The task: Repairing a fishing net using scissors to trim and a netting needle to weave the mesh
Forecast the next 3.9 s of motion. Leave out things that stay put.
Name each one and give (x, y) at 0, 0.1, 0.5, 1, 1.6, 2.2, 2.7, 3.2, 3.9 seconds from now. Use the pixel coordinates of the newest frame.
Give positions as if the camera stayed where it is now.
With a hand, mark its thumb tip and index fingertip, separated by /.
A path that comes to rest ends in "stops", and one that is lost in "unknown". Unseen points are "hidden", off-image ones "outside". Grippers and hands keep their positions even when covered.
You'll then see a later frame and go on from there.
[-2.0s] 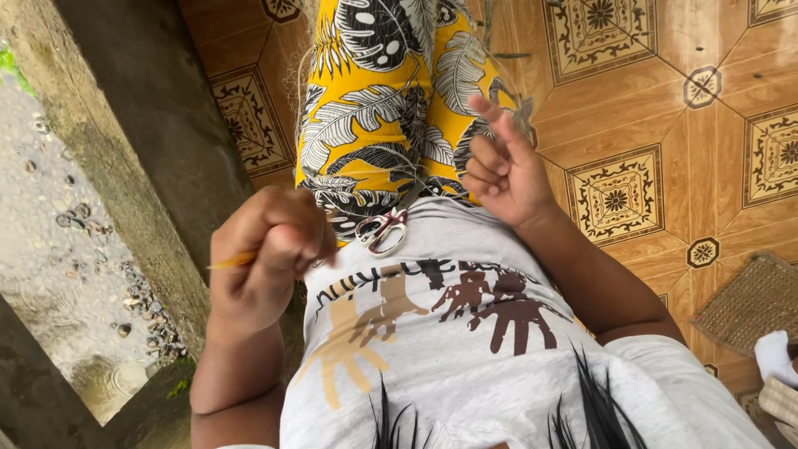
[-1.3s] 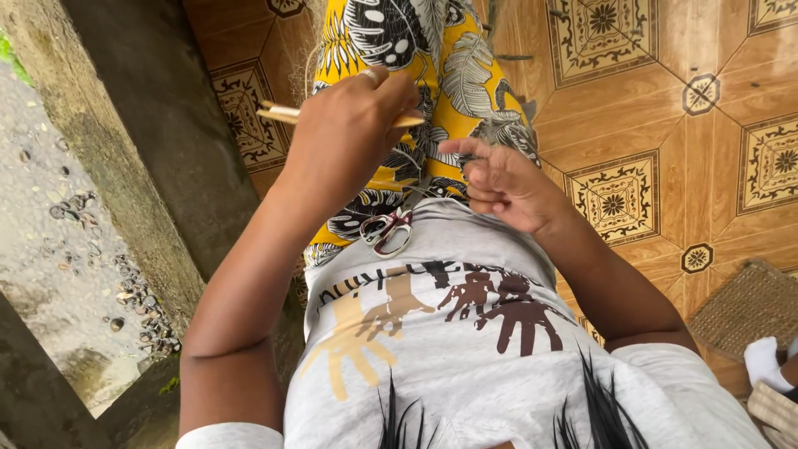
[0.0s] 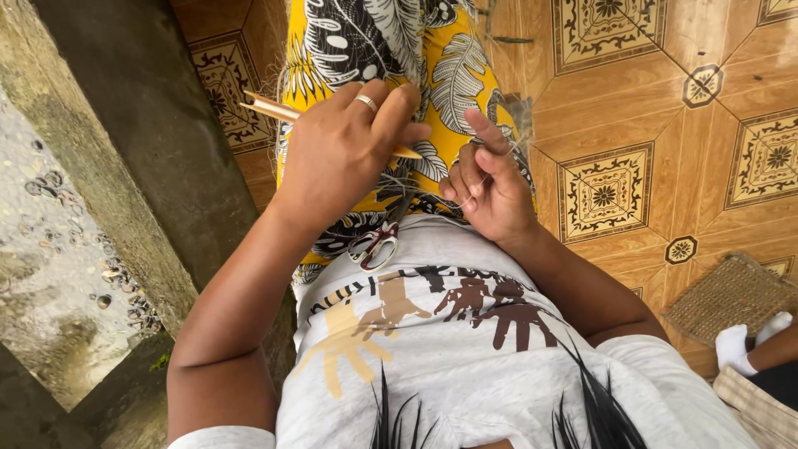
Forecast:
wooden netting needle: (330, 127) (336, 141) (299, 170) (333, 228) (305, 239) (306, 198) (373, 112) (371, 118) (300, 242)
translucent fishing net: (499, 87) (505, 91) (520, 94) (514, 98) (506, 104) (506, 103) (512, 110) (511, 110) (508, 119)
left hand: (431, 126)/(402, 104) (440, 147)/(410, 121) (356, 167)/(358, 174) (406, 234)/(410, 214) (375, 239)/(375, 226) (401, 220)/(368, 188) (438, 129)/(424, 125) (444, 134)/(426, 127) (374, 256)/(356, 240)
right hand: (477, 154)/(469, 113) (478, 159)/(475, 111) (484, 162)/(487, 101) (480, 167)/(482, 108) (478, 170)/(482, 111) (486, 162)/(499, 95) (484, 165)/(492, 97) (483, 171)/(488, 106) (478, 175)/(475, 117)

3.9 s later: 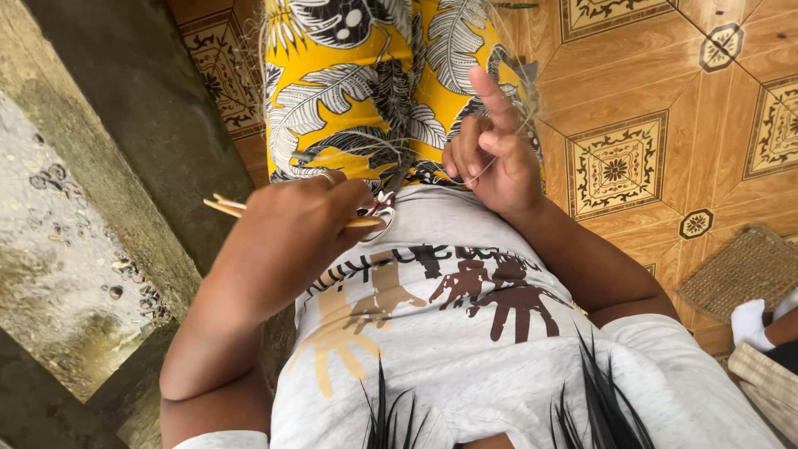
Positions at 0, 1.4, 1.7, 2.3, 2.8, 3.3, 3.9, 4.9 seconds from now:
scissors with white and maroon handles: (384, 202) (391, 161) (395, 160) (389, 160) (389, 190) (369, 167) (363, 170) (403, 170)
wooden netting needle: (293, 215) (349, 165) (356, 167) (359, 180) (319, 208) (295, 168) (332, 195) (329, 196)
translucent fishing net: (511, 75) (514, 90) (517, 87) (502, 78) (469, 76) (452, 60) (459, 58) outside
left hand: (372, 228)/(352, 212) (420, 183)/(416, 164) (420, 181)/(417, 170) (402, 180)/(395, 175) (385, 211)/(387, 195) (361, 187)/(354, 182) (381, 193)/(366, 172) (389, 183)/(380, 160)
right hand: (480, 139)/(475, 74) (479, 163)/(457, 127) (470, 165)/(453, 128) (468, 170)/(434, 142) (413, 208)/(407, 156) (385, 183)/(380, 171) (433, 140)/(422, 144) (446, 144)/(431, 139)

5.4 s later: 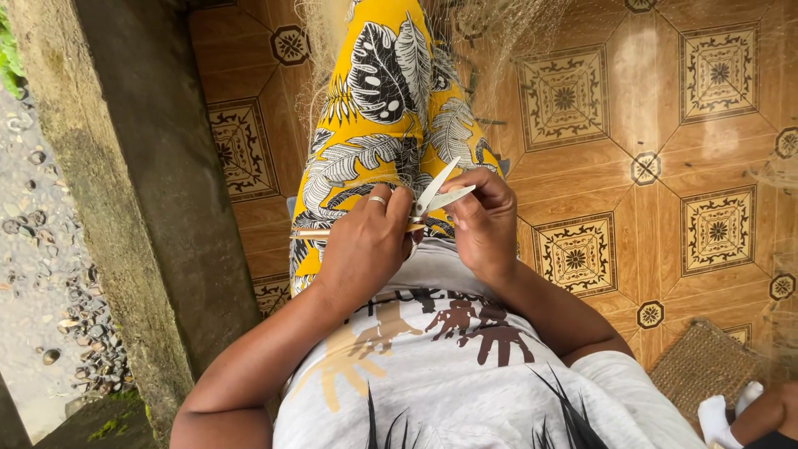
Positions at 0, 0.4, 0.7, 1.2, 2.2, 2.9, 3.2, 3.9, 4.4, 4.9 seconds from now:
scissors with white and maroon handles: (419, 212) (422, 213) (421, 214) (421, 219) (412, 222) (412, 222) (414, 223) (409, 214) (427, 205) (429, 199)
wooden netting needle: (357, 231) (366, 233) (366, 233) (366, 237) (348, 231) (347, 231) (347, 231) (354, 231) (369, 230) (373, 228)
left hand: (408, 226)/(402, 204) (413, 223)/(410, 207) (421, 229)/(413, 212) (420, 241)/(411, 220) (399, 221)/(396, 211) (397, 218)/(396, 214) (397, 219)/(397, 217) (426, 226)/(402, 207) (430, 220)/(411, 199) (429, 210)/(414, 197)
right hand: (453, 195)/(445, 192) (456, 191)/(448, 191) (456, 191)/(456, 197) (455, 194)/(453, 199) (447, 207)/(453, 207) (449, 208)/(454, 205) (450, 208)/(452, 204) (473, 179)/(463, 183) (469, 178)/(455, 176) (462, 174)/(453, 174)

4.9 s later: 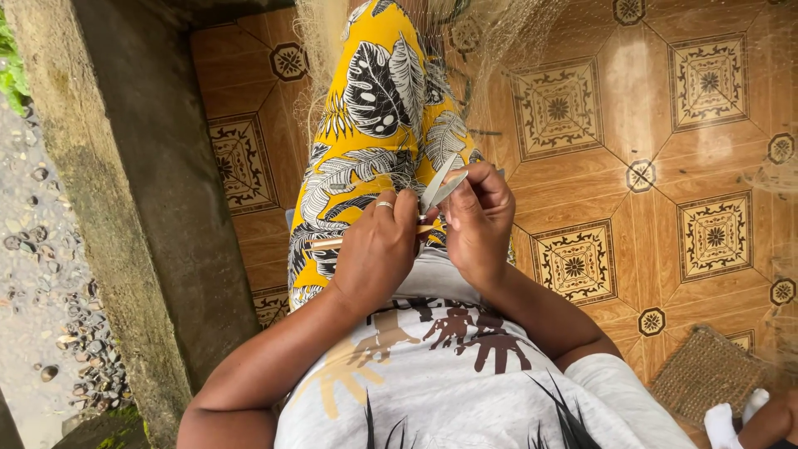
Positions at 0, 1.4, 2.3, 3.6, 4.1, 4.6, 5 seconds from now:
scissors with white and maroon handles: (424, 208) (373, 284) (396, 253) stops
wooden netting needle: (369, 237) (304, 266) (343, 238) (279, 219) (366, 166) (438, 147) (445, 144)
translucent fishing net: (476, 77) (469, 112) (474, 138) (477, 173) (478, 180) (486, 167) (486, 166)
left hand: (424, 219)/(409, 206) (338, 297)/(360, 261) (390, 235)/(406, 241) (346, 228)/(327, 221) (344, 110)/(370, 109) (391, 146)/(406, 116) (263, 193)/(237, 137)
right hand: (454, 183)/(445, 183) (430, 203)/(448, 215) (497, 177)/(460, 175) (451, 193)/(445, 176) (445, 224)/(428, 198) (458, 218)/(450, 213) (460, 222)/(451, 218)

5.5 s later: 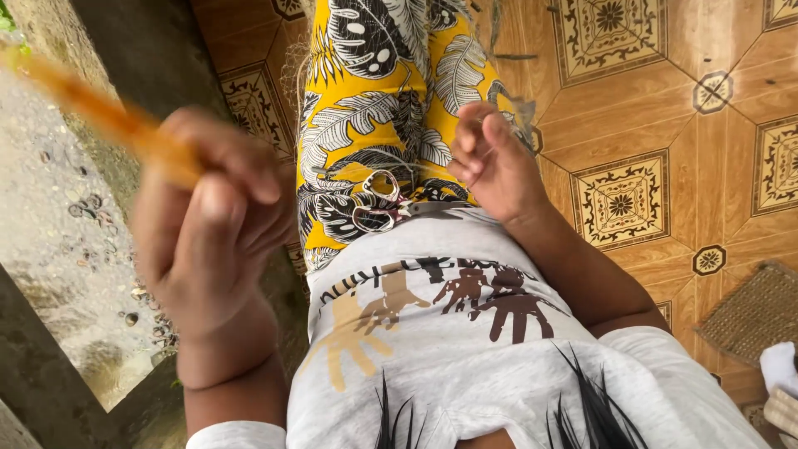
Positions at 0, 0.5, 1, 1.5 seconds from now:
wooden netting needle: (131, 125) (257, 240) (343, 159) (376, 118)
left hand: (221, 189)/(266, 197) (316, 284)/(318, 219) (354, 174)/(338, 174) (396, 136)/(393, 131)
right hand: (489, 125)/(467, 119) (517, 122)/(489, 101) (510, 125)/(488, 74) (503, 145)/(481, 87)

